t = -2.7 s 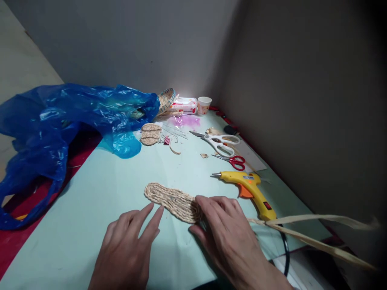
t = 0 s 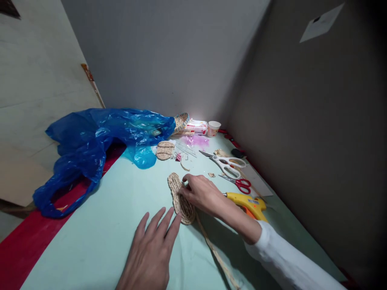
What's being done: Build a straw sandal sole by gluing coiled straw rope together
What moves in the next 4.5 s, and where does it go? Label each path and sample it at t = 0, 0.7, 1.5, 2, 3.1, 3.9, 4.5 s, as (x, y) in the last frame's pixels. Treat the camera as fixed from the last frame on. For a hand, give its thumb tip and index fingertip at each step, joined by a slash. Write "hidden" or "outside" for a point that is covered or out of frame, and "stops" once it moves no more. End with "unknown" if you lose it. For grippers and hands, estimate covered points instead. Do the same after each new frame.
coiled straw sole with rope tail: (181, 199) (183, 199) (190, 188) (190, 184) (173, 192) (166, 202) (156, 200)
left hand: (157, 240)/(181, 216) (179, 190)/(176, 183) (182, 184)/(188, 175) (188, 184)/(180, 171) (183, 183)/(174, 173) (180, 188)/(173, 193) (170, 182)/(162, 189)
right hand: (182, 189)/(183, 188) (187, 187)/(180, 181) (193, 181)/(184, 182) (195, 177)/(186, 181) (188, 190)/(182, 191) (190, 212)/(173, 208) (177, 212)/(173, 215)

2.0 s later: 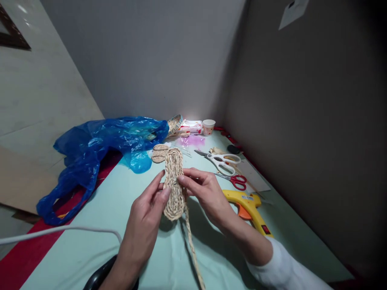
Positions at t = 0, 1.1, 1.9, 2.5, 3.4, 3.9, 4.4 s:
coiled straw sole with rope tail: (174, 184) (154, 192) (148, 203) (138, 201) (136, 199) (137, 199) (134, 223)
left hand: (171, 184)/(168, 172) (162, 183)/(159, 174) (161, 188)/(156, 194) (150, 183)/(144, 191) (150, 182)/(143, 186) (151, 181)/(145, 184) (134, 199)/(142, 195)
right hand: (177, 176)/(170, 181) (169, 190)/(163, 192) (172, 211)/(156, 208) (159, 212)/(155, 216) (158, 213)/(156, 213) (158, 212)/(157, 212) (165, 226)/(160, 229)

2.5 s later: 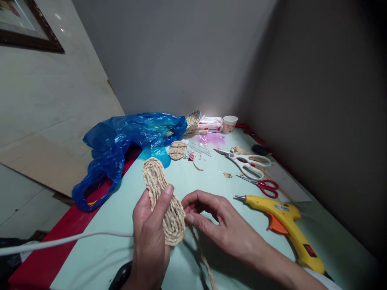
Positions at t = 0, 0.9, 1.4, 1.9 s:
coiled straw sole with rope tail: (164, 201) (162, 199) (164, 200) (161, 224)
left hand: (177, 184)/(170, 191) (176, 182)/(168, 185) (177, 182)/(171, 183) (159, 198)/(167, 195)
right hand: (185, 215)/(181, 218) (187, 217)/(182, 216) (189, 217)/(184, 215) (196, 233)/(189, 235)

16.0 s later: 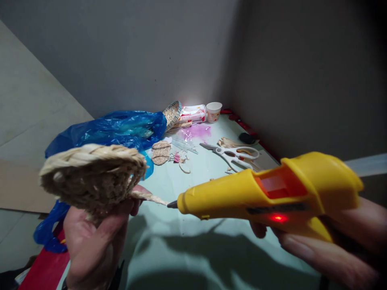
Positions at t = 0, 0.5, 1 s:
coiled straw sole with rope tail: (94, 180) (83, 180) (86, 179)

